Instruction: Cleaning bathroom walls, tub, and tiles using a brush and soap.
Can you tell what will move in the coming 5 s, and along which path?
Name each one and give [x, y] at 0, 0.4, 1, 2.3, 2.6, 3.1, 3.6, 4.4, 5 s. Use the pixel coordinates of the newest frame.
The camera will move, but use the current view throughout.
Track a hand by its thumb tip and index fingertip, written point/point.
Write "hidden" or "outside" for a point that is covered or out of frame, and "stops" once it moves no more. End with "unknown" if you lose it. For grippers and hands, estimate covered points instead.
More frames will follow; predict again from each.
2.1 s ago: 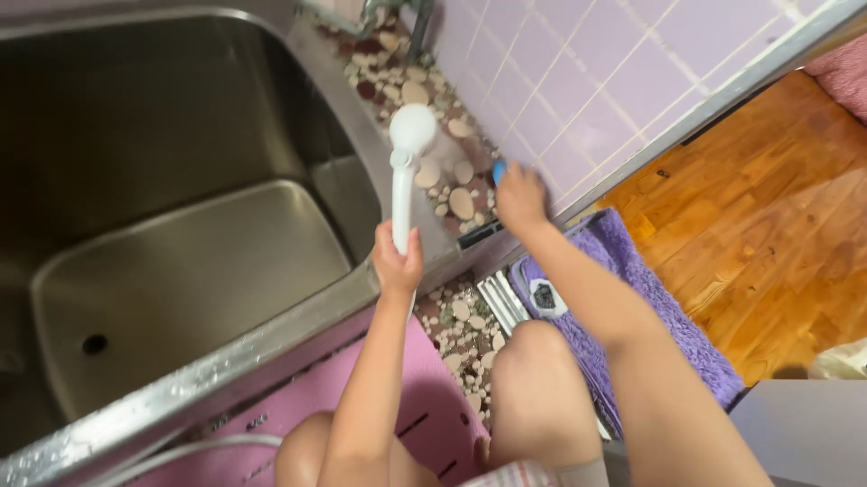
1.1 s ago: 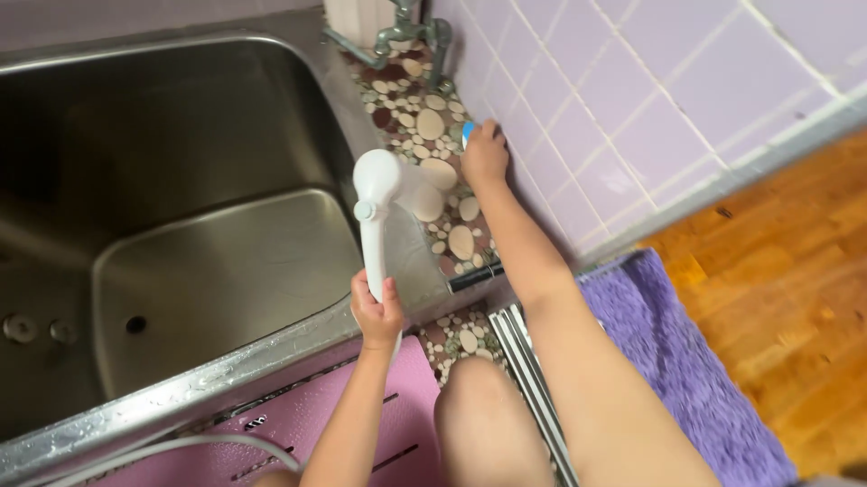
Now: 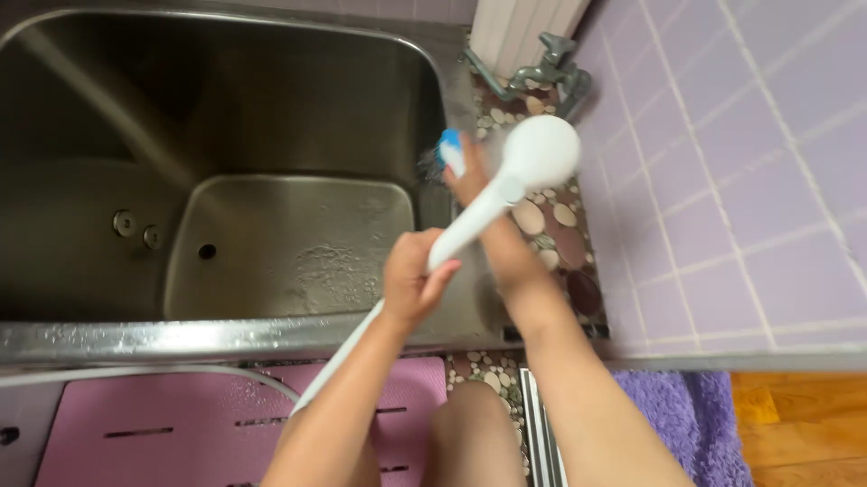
white handheld shower head with hose: [501, 193] [460, 153] [500, 177] [557, 191] [521, 174] [462, 164] [429, 169] [529, 197] [605, 111]
blue and white scrub brush: [451, 152] [532, 85] [493, 164] hidden [547, 200] [534, 163] [471, 176] [465, 219] [693, 116]
left hand: [453, 262]/[441, 240] [433, 227]/[416, 207] [469, 252]/[454, 231] [515, 256]/[500, 232] [487, 244]/[474, 223] [437, 238]/[421, 218] [407, 240]/[389, 222] [487, 272]/[469, 249] [564, 228]/[543, 198]
right hand: [451, 166]/[468, 133] [496, 128]/[513, 109] [497, 204]/[505, 178] [530, 209]/[546, 190] [520, 218]/[535, 191] [520, 177]/[535, 147] [466, 185]/[474, 151] [474, 236]/[481, 208] [662, 143]/[687, 124]

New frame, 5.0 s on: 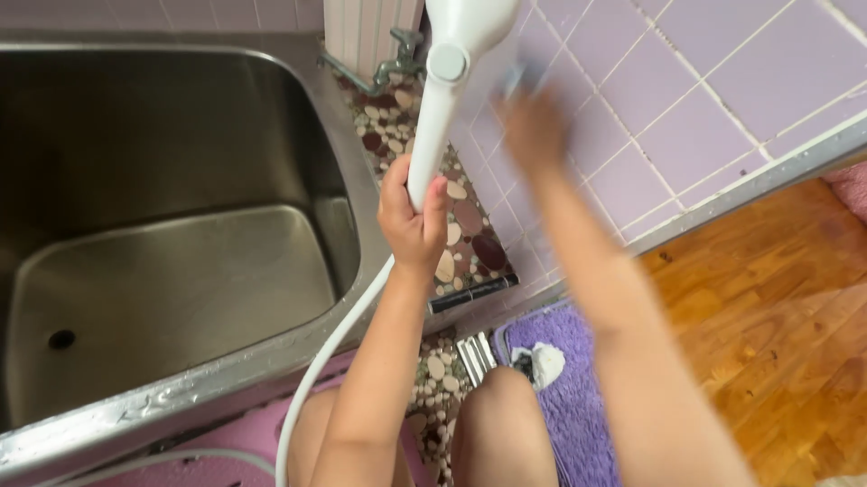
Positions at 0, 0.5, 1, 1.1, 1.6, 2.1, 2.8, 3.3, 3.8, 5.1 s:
white handheld shower head with hose: [446, 74] [485, 84] [481, 94] [503, 94] [542, 168] [456, 171] [369, 313] [404, 348] [394, 335] [437, 337]
blue and white scrub brush: [520, 81] hidden hidden hidden [516, 265] [467, 186] [450, 208] [443, 347] [421, 346] [415, 313]
left hand: [442, 181]/[418, 161] [455, 180]/[434, 156] [464, 192]/[446, 162] [477, 189]/[464, 162] [497, 216]/[488, 193] [424, 219]/[409, 203] [337, 376]/[315, 363] [359, 393]/[344, 370] [355, 379]/[342, 358] [393, 379]/[381, 355]
right hand: [505, 107]/[519, 88] [477, 143]/[487, 123] [663, 29]/[673, 36] [651, 48]/[671, 58] [519, 284]/[502, 254] [464, 193]/[477, 167] [447, 207]/[463, 187] [420, 327]/[469, 337] [405, 337]/[434, 345] [431, 318]/[458, 319]

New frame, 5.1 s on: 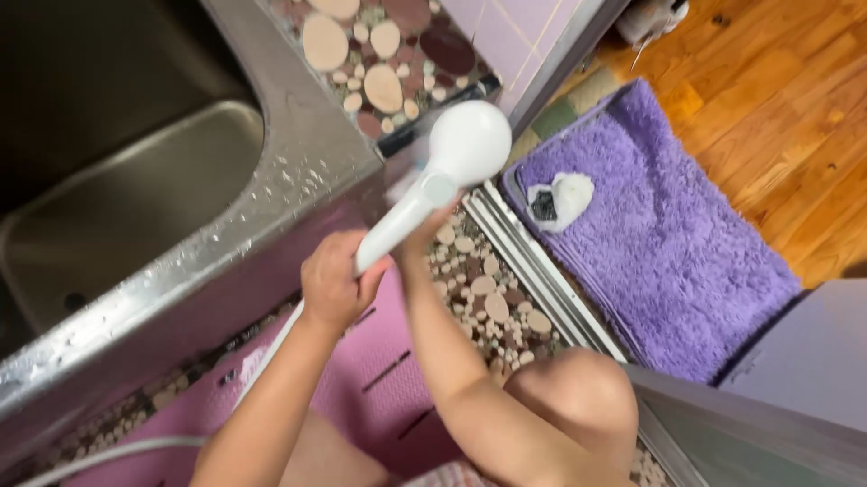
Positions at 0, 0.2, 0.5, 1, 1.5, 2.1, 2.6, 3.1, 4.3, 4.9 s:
white handheld shower head with hose: [433, 189] [428, 178] [380, 177] [393, 189] [384, 143] [399, 146] [406, 141] [416, 139] [422, 138] [429, 156]
blue and white scrub brush: [413, 176] [427, 197] [421, 191] [473, 151] [424, 192] [408, 212] [459, 185] [452, 191] [402, 214] [377, 248]
left hand: [392, 258]/[363, 233] [394, 246]/[363, 224] [353, 244]/[322, 228] [355, 262]/[323, 245] [346, 225]/[309, 202] [359, 218]/[329, 196] [367, 213]/[341, 194] [374, 209]/[350, 188] [377, 205]/[352, 183] [379, 213]/[357, 190]
right hand: [433, 175]/[469, 168] [430, 169]/[467, 157] [414, 185]/[458, 171] [432, 178]/[482, 163] [413, 187]/[459, 172] [407, 208]/[449, 193] [443, 185]/[476, 174] [431, 194]/[462, 181] [395, 215]/[438, 201] [375, 248]/[408, 229]

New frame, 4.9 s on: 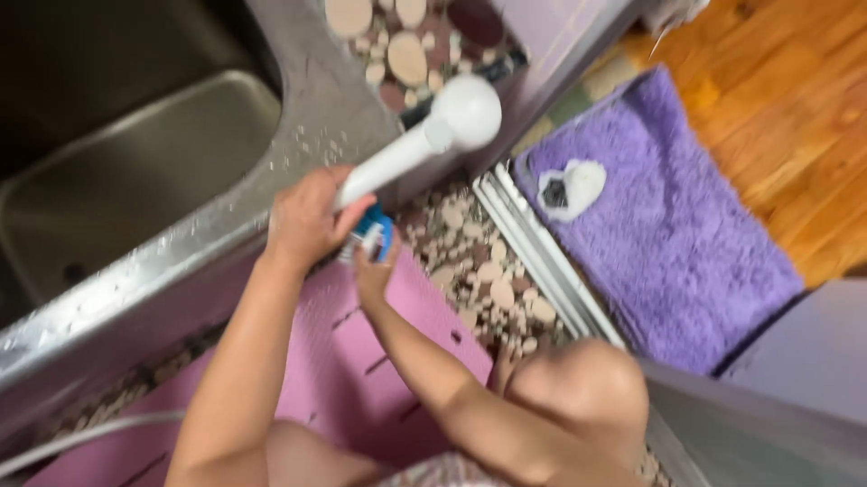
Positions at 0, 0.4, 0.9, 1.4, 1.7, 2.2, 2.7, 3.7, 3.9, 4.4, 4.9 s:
white handheld shower head with hose: [424, 141] [414, 127] [414, 131] [422, 135] [417, 118] [409, 119] [423, 145] [441, 152] [440, 162] [446, 161] [374, 205]
blue and white scrub brush: [371, 235] [386, 221] [441, 191] [432, 197] [467, 174] [464, 175] [458, 185] [421, 211] [466, 190] [464, 193] [402, 220]
left hand: [370, 199]/[347, 174] [365, 198]/[342, 175] [368, 200]/[345, 177] [371, 199]/[348, 178] [369, 196]/[344, 174] [367, 193]/[342, 171] [384, 196]/[371, 166] [385, 205]/[367, 172] [384, 212]/[369, 177] [388, 212]/[372, 177] [328, 255]/[309, 221]
right hand: [369, 236]/[404, 217] [391, 216]/[418, 202] [420, 203]/[441, 196] [418, 199]/[454, 187] [452, 179]/[478, 172] [447, 174]/[476, 168] [447, 179]/[473, 180] [416, 211]/[447, 201] [438, 196]/[466, 188] [449, 192]/[477, 185] [385, 207]/[425, 206]

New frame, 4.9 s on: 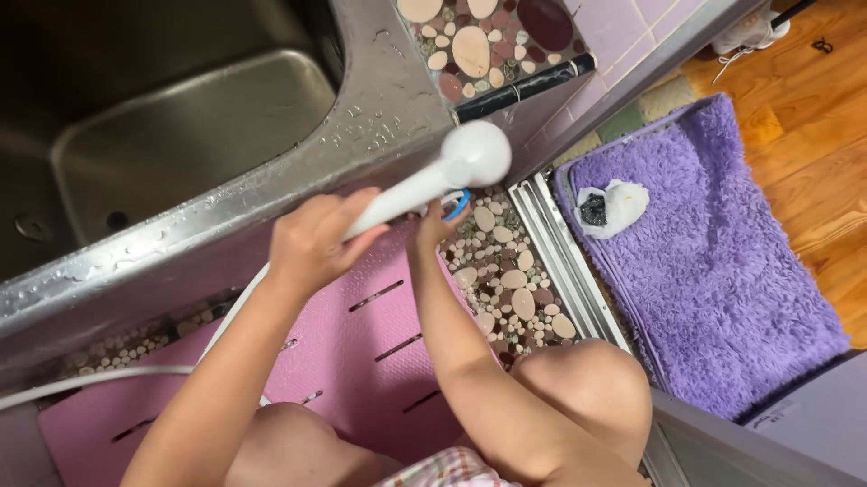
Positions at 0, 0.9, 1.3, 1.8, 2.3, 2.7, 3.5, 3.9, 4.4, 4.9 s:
white handheld shower head with hose: [436, 181] [370, 182] [440, 219] [451, 208] [450, 202] [453, 203] [457, 204] [465, 204] [474, 208] [465, 202]
blue and white scrub brush: [454, 204] [411, 209] [459, 240] [465, 233] [472, 225] stops
left hand: [382, 226]/[371, 188] [324, 240]/[297, 223] [390, 258]/[369, 236] [407, 242]/[388, 221] [405, 239]/[386, 221] [410, 238]/[390, 221] [414, 240]/[392, 226] [420, 242]/[398, 224] [427, 247]/[406, 224] [420, 245]/[400, 226]
right hand: [431, 192]/[468, 198] [389, 205]/[437, 203] [453, 239]/[478, 227] [450, 248]/[462, 234] [518, 261]/[527, 252] [575, 231]/[571, 229] [624, 215]/[629, 211] [616, 211]/[615, 208] [600, 206]/[614, 201] [467, 265]/[446, 241]

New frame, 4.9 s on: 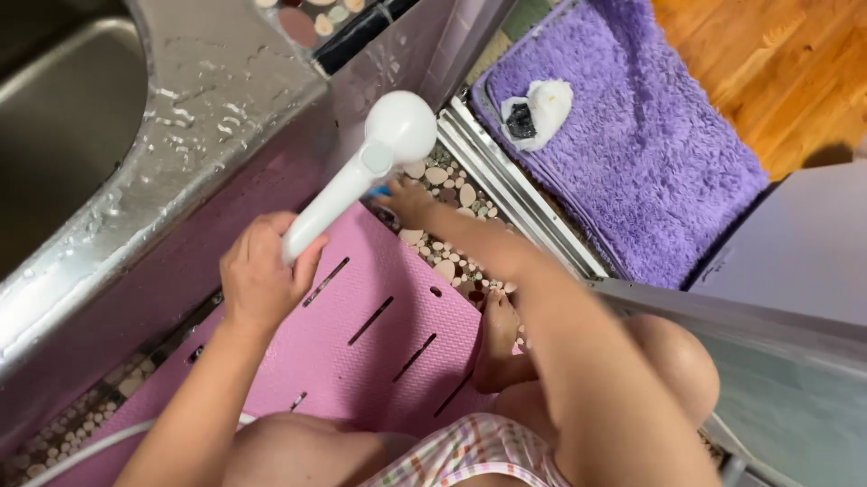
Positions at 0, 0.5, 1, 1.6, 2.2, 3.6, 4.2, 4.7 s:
white handheld shower head with hose: [363, 169] [541, 223] [580, 221] [523, 183] [402, 154] [479, 177] [538, 238] [516, 204]
blue and white scrub brush: [381, 193] [581, 264] [609, 266] [568, 218] [486, 165] stops
left hand: [326, 240]/[290, 226] [500, 250]/[489, 234] [546, 246]/[535, 226] [493, 215]/[476, 198] [385, 201]/[363, 187] [444, 217]/[430, 212] [501, 261]/[491, 244] [483, 228]/[469, 213]
right hand: [406, 225]/[375, 207] [547, 286]/[570, 247] [556, 303]/[585, 269] [522, 269]/[529, 226] [458, 120]/[458, 111] [548, 140]/[543, 117] [550, 210]/[544, 199] [528, 200]/[525, 194]

